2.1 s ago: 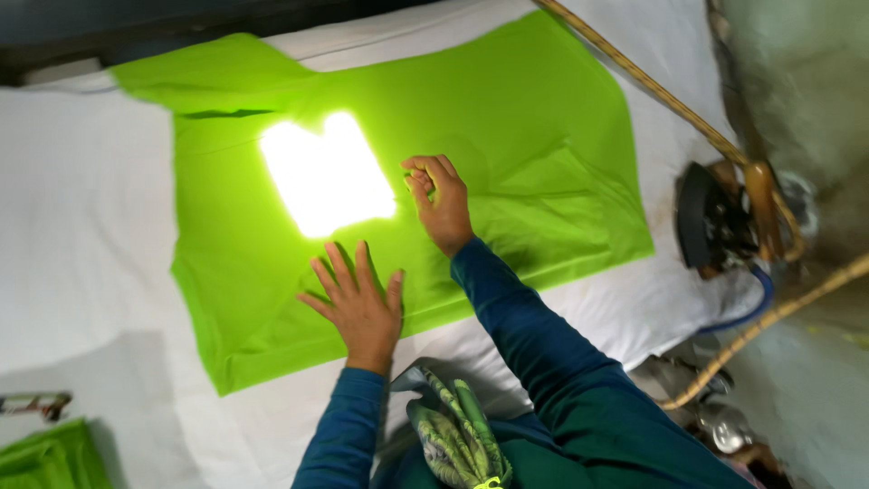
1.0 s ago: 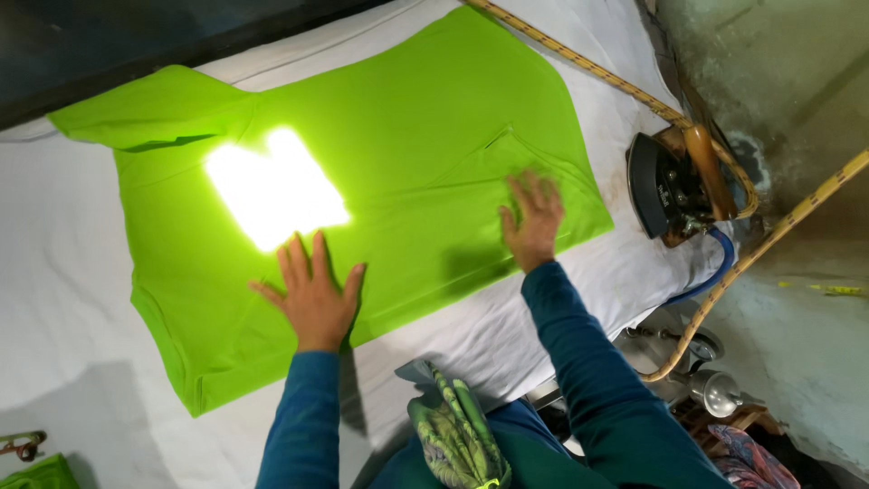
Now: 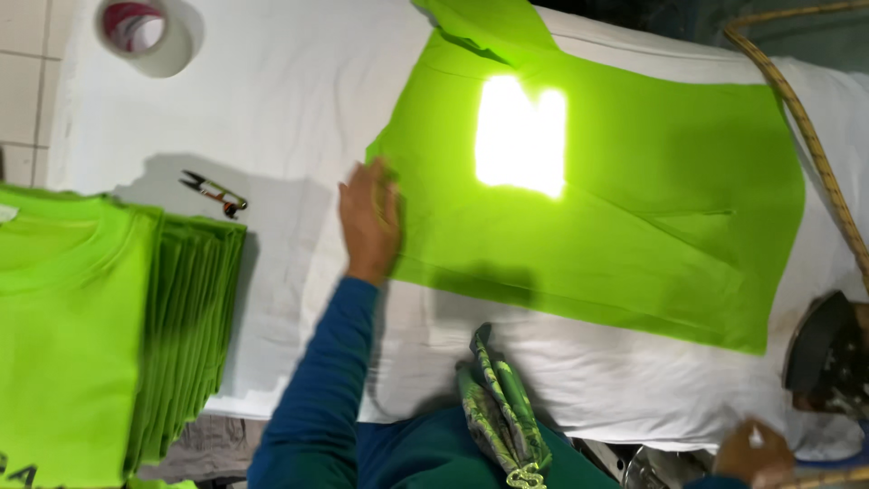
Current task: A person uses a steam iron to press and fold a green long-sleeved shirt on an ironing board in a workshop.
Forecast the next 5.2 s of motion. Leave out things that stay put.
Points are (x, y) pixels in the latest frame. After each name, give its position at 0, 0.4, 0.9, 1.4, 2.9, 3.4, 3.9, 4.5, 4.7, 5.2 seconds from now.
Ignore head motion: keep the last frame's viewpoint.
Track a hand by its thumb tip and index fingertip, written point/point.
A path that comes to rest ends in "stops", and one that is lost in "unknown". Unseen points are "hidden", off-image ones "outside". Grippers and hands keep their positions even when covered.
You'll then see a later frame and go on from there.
green long-sleeved shirt: (584, 197) (579, 185) (579, 190) (566, 240) (554, 252) (570, 248) (572, 245) (570, 246) (600, 252) (594, 247)
left hand: (355, 200)/(373, 172) (393, 129)/(387, 134) (390, 141)/(394, 112) (381, 144)/(387, 144) (461, 190)/(444, 143) (517, 238)/(523, 211) (500, 275)/(534, 255) (499, 288)/(524, 273) (566, 261)/(571, 239) (601, 264)/(599, 216)
right hand: (752, 436)/(751, 431) (702, 176)/(696, 167) (686, 129)/(678, 95) (679, 298)/(665, 273) (403, 322)/(398, 317) (736, 331)/(732, 336) (719, 306)/(733, 328) (703, 336)/(715, 349) (722, 293)/(742, 285) (748, 250)/(783, 242)

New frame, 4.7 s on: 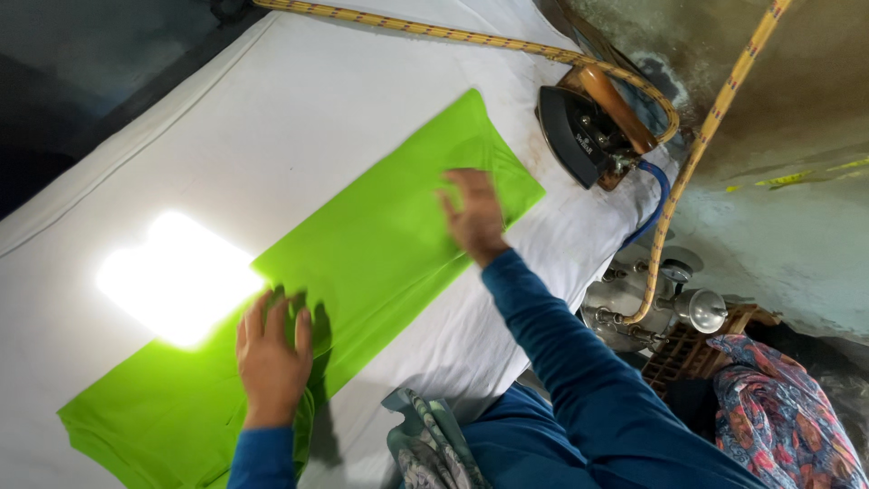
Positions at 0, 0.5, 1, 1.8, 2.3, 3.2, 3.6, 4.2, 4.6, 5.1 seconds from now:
green long-sleeved shirt: (323, 288) (336, 268) (329, 283) (312, 318) (271, 360) (255, 411) (245, 421) (240, 428) (255, 402) (249, 408)
left hand: (309, 324)/(296, 302) (348, 281)/(306, 248) (325, 284)/(280, 251) (127, 424)/(81, 419) (277, 449)/(222, 427) outside/(258, 441) outside outside outside outside
right hand: (442, 200)/(445, 181) (441, 131)/(455, 97) (372, 200)/(375, 157) (280, 371)/(261, 369) (293, 422)/(291, 412) outside outside outside outside outside/(287, 476)

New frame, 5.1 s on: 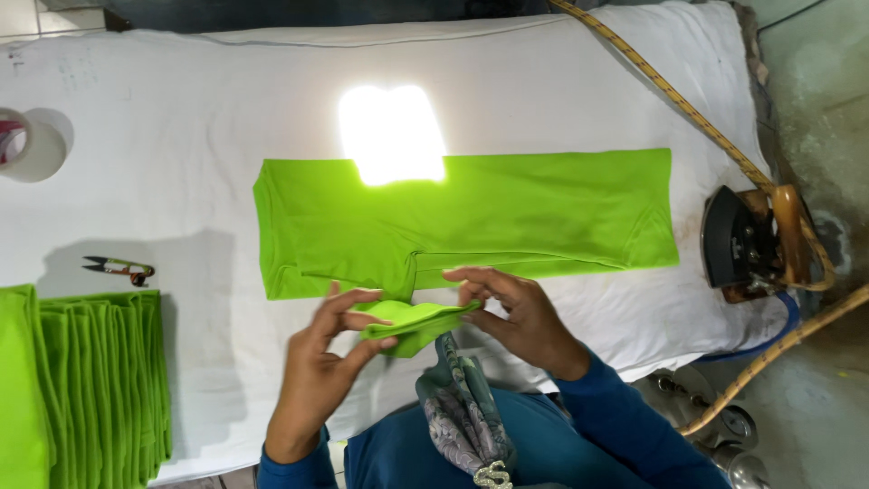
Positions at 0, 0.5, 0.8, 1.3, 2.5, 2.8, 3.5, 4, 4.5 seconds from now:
green long-sleeved shirt: (464, 220) (459, 223) (463, 218) (479, 220) (483, 224) (469, 221) stops
left hand: (391, 347)/(377, 304) (313, 215)/(321, 198) (277, 223)/(300, 212) (302, 206)/(293, 196) (315, 199)/(305, 179) (421, 284)/(423, 266) (416, 222)/(410, 218) (400, 223)/(401, 209) (432, 245)/(415, 210)
right hand: (464, 322)/(450, 283) (485, 371)/(476, 355) (719, 392)/(688, 374) (697, 188)/(689, 186) (586, 202)/(608, 173) (522, 274)/(516, 266) (413, 283)/(413, 279) (421, 294)/(433, 293) (432, 306)/(424, 302)

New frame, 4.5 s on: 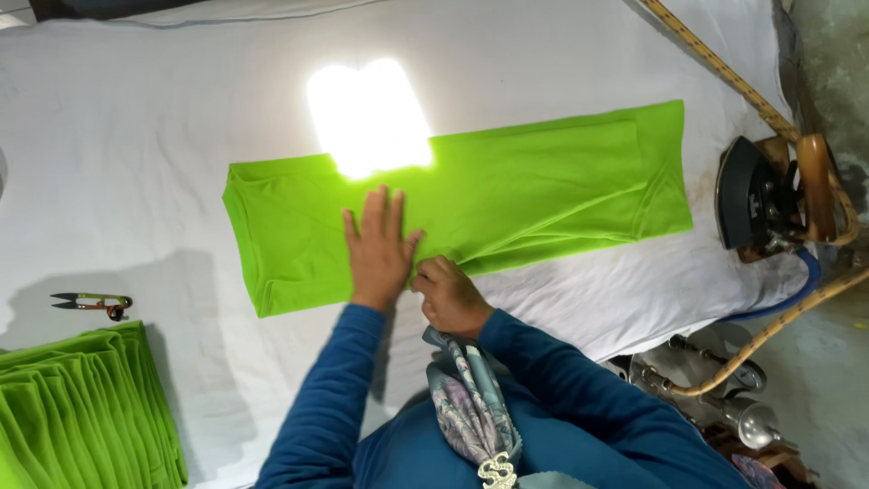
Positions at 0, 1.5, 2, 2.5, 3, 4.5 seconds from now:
green long-sleeved shirt: (459, 204) (471, 193) (479, 182) (450, 216) (437, 221) (447, 221)
black steam iron with wooden handle: (767, 194) (789, 184) (773, 194) (601, 202) (339, 198) (542, 241)
left hand: (423, 240)/(399, 204) (496, 248)/(461, 210) (493, 250)/(459, 211) (478, 250)/(450, 213) (413, 291)/(385, 271) (418, 297)/(409, 277)
right hand: (430, 303)/(421, 300) (767, 184)/(807, 163) (776, 202)/(784, 199) (612, 220)/(619, 181) (352, 194)/(364, 181) (576, 261)/(569, 252)

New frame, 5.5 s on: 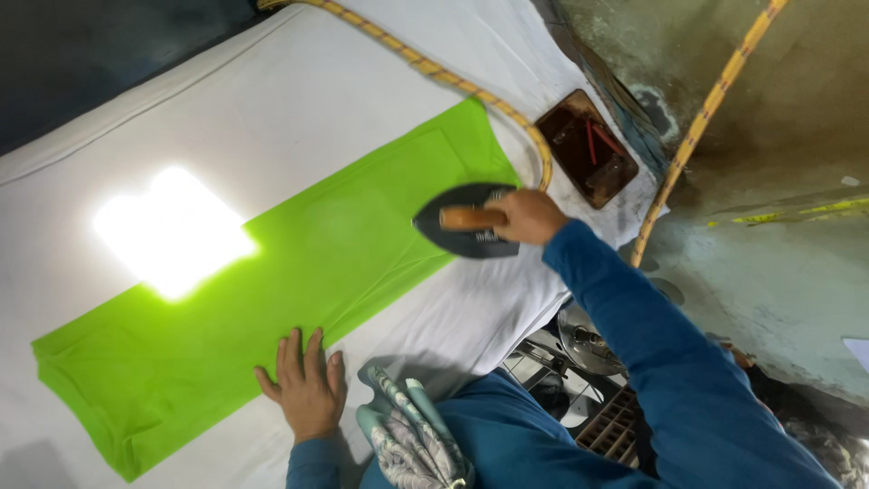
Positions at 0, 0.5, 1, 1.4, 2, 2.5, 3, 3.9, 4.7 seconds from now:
green long-sleeved shirt: (292, 283) (304, 261) (304, 261) (304, 261) (312, 272) (290, 291) (289, 286) (289, 285) (292, 278)
black steam iron with wooden handle: (472, 220) (548, 173) (580, 148) stops
left hand: (337, 360)/(318, 340) (346, 345)/(322, 321) (444, 278)/(431, 233) (442, 293)/(427, 244) (450, 263)/(431, 224) (433, 266)/(415, 228) (249, 386)/(211, 381) (269, 369)/(207, 370) (267, 368)/(203, 368)
right hand: (492, 230)/(492, 222) (569, 191)/(573, 162) (595, 128)/(609, 133) (438, 202)/(440, 162) (471, 184)/(507, 157) (507, 192)/(502, 188) (490, 220)/(492, 216) (500, 128)/(509, 112) (452, 184)/(458, 146)

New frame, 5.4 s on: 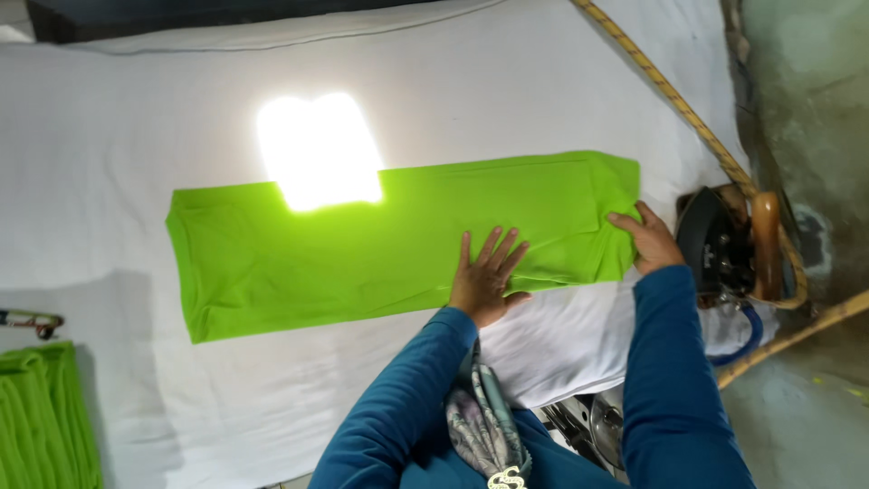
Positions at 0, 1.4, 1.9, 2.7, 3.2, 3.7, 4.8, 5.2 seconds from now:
green long-sleeved shirt: (407, 242) (333, 247) (338, 241) (344, 247) (265, 250) (257, 251) (273, 254) (319, 275)
left hand: (532, 301)/(528, 253) (437, 263)/(414, 226) (448, 228)/(417, 186) (501, 296)/(486, 248) (221, 313)/(230, 290) (196, 312)/(154, 294) (193, 345)/(169, 335) (145, 326)/(66, 248)
right hand: (612, 224)/(626, 206) (457, 209)/(473, 173) (508, 234)/(524, 201) (499, 277)/(508, 283) (298, 290)/(291, 245) (286, 289)/(279, 246) (200, 220)/(194, 193) (411, 310)/(419, 273)

